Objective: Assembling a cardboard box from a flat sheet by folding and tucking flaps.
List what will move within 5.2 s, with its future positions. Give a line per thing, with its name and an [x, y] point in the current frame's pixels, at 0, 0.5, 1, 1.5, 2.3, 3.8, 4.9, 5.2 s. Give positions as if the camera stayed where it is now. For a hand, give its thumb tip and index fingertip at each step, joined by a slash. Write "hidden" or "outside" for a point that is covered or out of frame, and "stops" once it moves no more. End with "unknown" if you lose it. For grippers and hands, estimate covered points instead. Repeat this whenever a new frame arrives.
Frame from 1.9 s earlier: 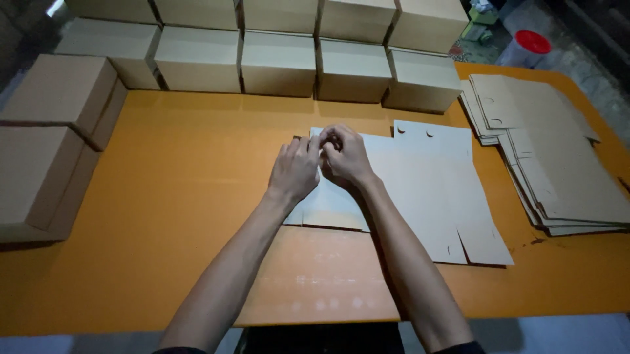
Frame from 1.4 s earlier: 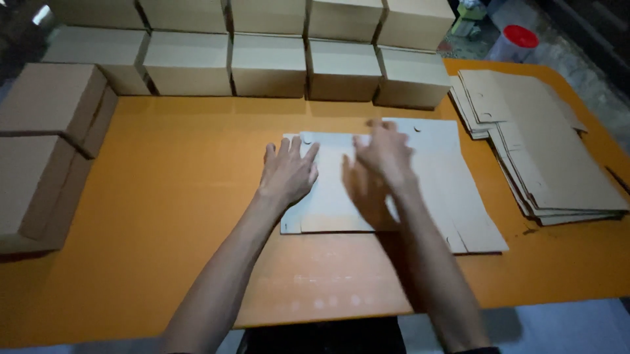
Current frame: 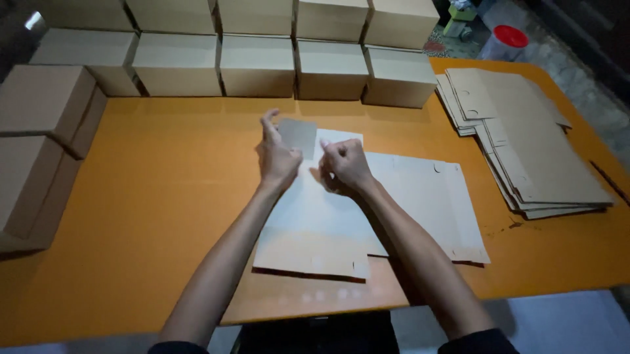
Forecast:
die-cut cardboard box blank: [362, 206] [358, 200] [357, 200] [361, 197] [353, 184] [350, 184] [309, 188] [309, 188]
left hand: [295, 154]/[277, 112] [271, 168]/[298, 151] [285, 167]/[300, 155] [324, 184]/[320, 155] [297, 116]/[312, 130] [350, 190]/[345, 155] [336, 175]/[335, 155] [329, 173]/[331, 157]
right hand: [317, 141]/[323, 173] [299, 167]/[299, 158] [297, 192]/[300, 148] [340, 138]/[348, 121] [363, 132]/[351, 135] [366, 153]/[370, 135] [340, 174]/[330, 155] [347, 174]/[330, 157]

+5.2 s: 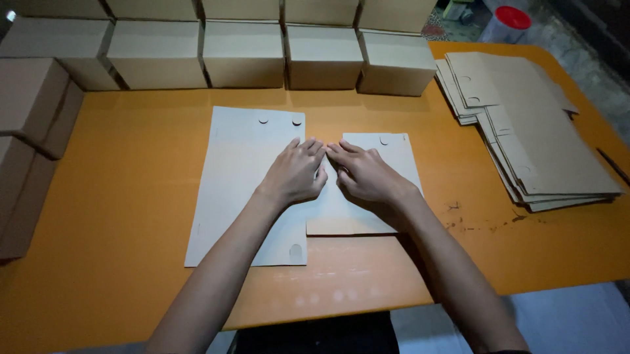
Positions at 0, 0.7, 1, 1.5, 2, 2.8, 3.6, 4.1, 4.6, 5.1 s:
die-cut cardboard box blank: [301, 186] [301, 186] [288, 184] [263, 186] stops
left hand: [322, 169]/[325, 152] [331, 167]/[331, 140] [328, 177]/[322, 137] [327, 154]/[305, 126] [328, 163]/[332, 149] [334, 164]/[333, 136] [342, 177]/[336, 145] [343, 176]/[337, 146] [342, 175]/[336, 146] [349, 197]/[350, 165]
right hand: [341, 170]/[322, 153] [330, 171]/[327, 151] [365, 159]/[370, 143] [334, 157]/[355, 119] [335, 161]/[332, 142] [341, 162]/[351, 163] [349, 153]/[355, 132] [361, 165]/[354, 158] [366, 170]/[355, 154] [363, 137]/[375, 122]

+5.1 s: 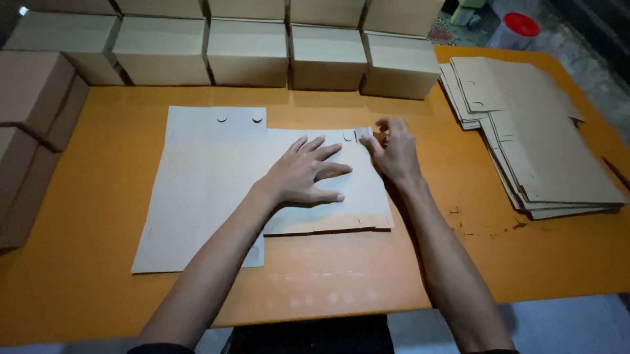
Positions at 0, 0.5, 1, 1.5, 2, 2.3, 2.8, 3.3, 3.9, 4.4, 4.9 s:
die-cut cardboard box blank: [260, 183] [290, 239] [316, 224] [326, 199] [323, 202] [325, 200] stops
left hand: [347, 199]/[350, 166] [325, 177]/[308, 149] [279, 174]/[252, 196] [289, 166]/[288, 127] [290, 176]/[293, 158] [291, 176]/[293, 151] [292, 175]/[294, 151] [278, 161]/[266, 129] [259, 144]/[251, 113] [272, 154]/[267, 133] [322, 159]/[324, 124]
right hand: [364, 138]/[377, 124] [392, 136]/[400, 124] [362, 199]/[362, 181] [335, 201]/[340, 145] [309, 174]/[301, 152] [305, 184]/[294, 155] [305, 185]/[294, 156] [305, 175]/[300, 166] [299, 175]/[298, 154] [300, 178]/[295, 153] [399, 182]/[433, 136]

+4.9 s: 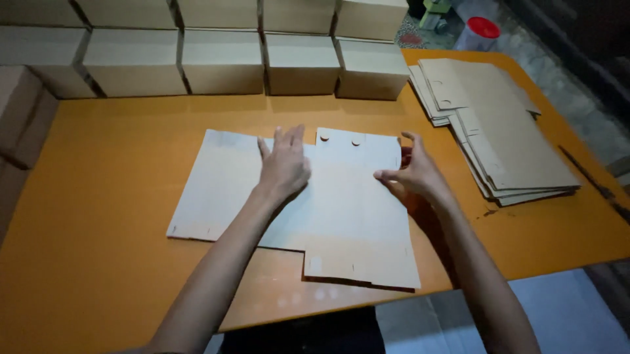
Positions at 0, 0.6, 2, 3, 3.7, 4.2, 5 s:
die-cut cardboard box blank: [305, 199] [312, 196] [281, 191] [286, 193] [286, 195] [285, 195] [282, 204]
left hand: [301, 162]/[301, 128] [333, 117]/[317, 108] [331, 176]/[341, 157] [323, 160]/[336, 137] [331, 167]/[344, 132] [337, 181]/[338, 170] [363, 235]/[364, 234]
right hand: [375, 180]/[405, 134] [390, 154]/[392, 141] [351, 185]/[342, 160] [369, 161]/[387, 124] [370, 138]/[376, 125] [381, 162]/[386, 135] [377, 174]/[372, 164]

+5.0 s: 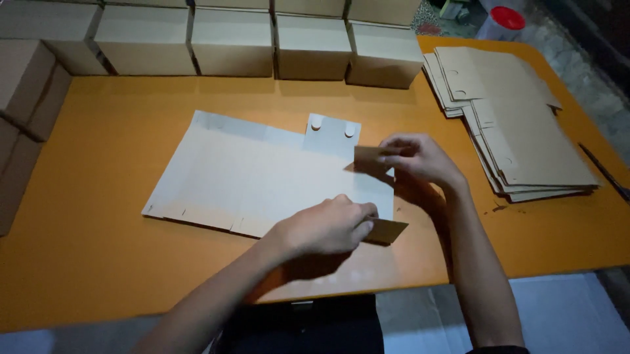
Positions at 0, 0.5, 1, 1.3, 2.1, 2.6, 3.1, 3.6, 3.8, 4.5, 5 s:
die-cut cardboard box blank: [285, 189] [282, 192] [282, 191] [278, 191] [269, 198] [270, 193] [270, 174] [285, 160] [282, 154] [280, 149] [281, 148]
left hand: [365, 224]/[367, 223] [359, 207]/[353, 187] [367, 209]/[362, 183] [353, 255]/[359, 182] [281, 243]/[281, 244] [275, 234]/[280, 233] [310, 214]/[302, 215] [326, 183]/[318, 186] [326, 178]/[321, 180] [333, 163]/[326, 167] [333, 162]/[346, 150]
right hand: [384, 163]/[379, 152] [374, 183]/[364, 172] [370, 193]/[357, 180] [391, 230]/[360, 173] [360, 150]/[353, 146] [353, 149]/[337, 145] [357, 130]/[360, 118] [357, 171]/[346, 123] [344, 168]/[345, 119] [355, 153]/[372, 100] [346, 214]/[348, 196]

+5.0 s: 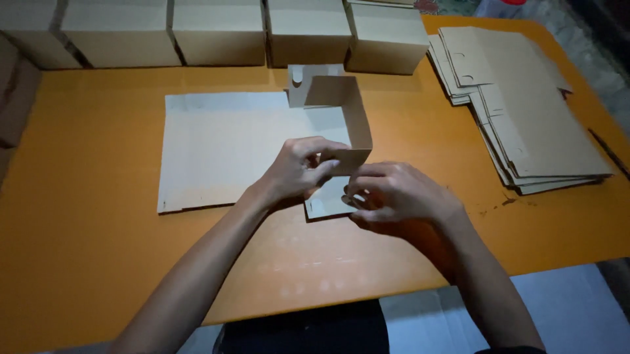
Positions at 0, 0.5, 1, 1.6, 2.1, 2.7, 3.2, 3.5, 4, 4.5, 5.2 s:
die-cut cardboard box blank: [278, 147] [279, 139] [276, 135] [274, 141] [275, 145] [276, 144] [274, 145] [272, 146] [264, 172] [269, 179] [338, 187]
left hand: [335, 160]/[349, 147] [343, 149]/[355, 135] [346, 152]/[351, 147] [355, 146]/[362, 138] [355, 139]/[360, 136] [354, 135]/[358, 135] [358, 138]/[359, 134] [359, 147]/[362, 140] [357, 162]/[353, 159] [296, 88]/[284, 48] [275, 129]/[258, 142]
right hand: [350, 216]/[352, 196] [363, 185]/[355, 178] [358, 169]/[366, 176] [357, 161]/[367, 168] [363, 156]/[369, 162] [366, 153]/[364, 159] [366, 152]/[361, 156] [366, 152]/[371, 149] [366, 155]/[366, 156] [346, 186]/[372, 162] [371, 126]/[376, 87]

